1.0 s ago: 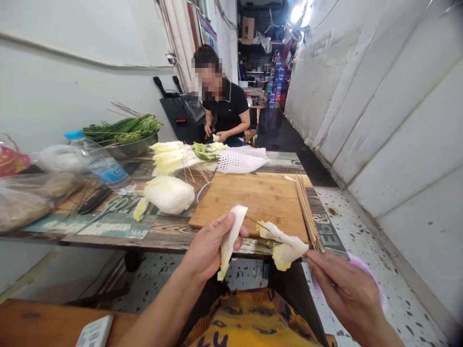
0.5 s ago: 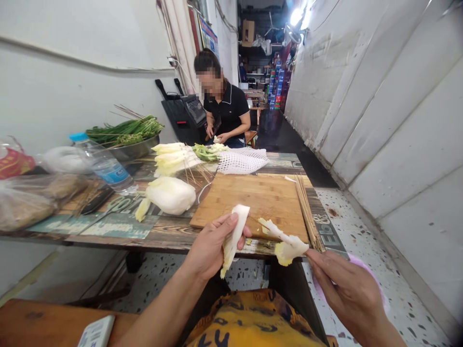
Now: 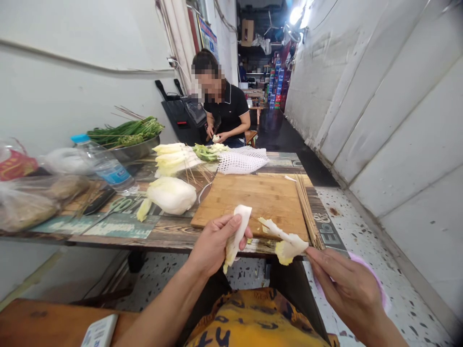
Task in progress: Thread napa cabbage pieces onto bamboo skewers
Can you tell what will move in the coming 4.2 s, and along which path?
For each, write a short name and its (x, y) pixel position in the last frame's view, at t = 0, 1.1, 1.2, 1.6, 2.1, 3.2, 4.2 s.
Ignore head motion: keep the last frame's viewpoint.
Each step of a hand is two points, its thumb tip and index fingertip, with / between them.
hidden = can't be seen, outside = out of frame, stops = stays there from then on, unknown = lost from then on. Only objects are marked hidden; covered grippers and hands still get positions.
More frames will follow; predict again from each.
napa cabbage leaf: (236, 235) (237, 230) (238, 228) (229, 229) (233, 202) hidden hidden
bamboo skewer with cabbage leaves: (287, 240) (265, 231) (263, 229) (252, 235) (245, 208) (171, 154) (147, 143)
napa cabbage head: (171, 196) (171, 196) (171, 196) (171, 196) (171, 196) (171, 196) (146, 189)
left hand: (243, 216)/(249, 232) (241, 214)/(249, 224) (239, 218)/(243, 214) (241, 222)/(244, 212) (247, 223)/(245, 203) (203, 222)/(205, 211) (178, 230)/(139, 217)
right hand: (314, 261)/(304, 255) (287, 238)/(278, 237) (284, 234)/(276, 234) (277, 230)/(272, 235) (270, 220)/(266, 217) (188, 163)/(193, 164) (142, 205)/(150, 166)

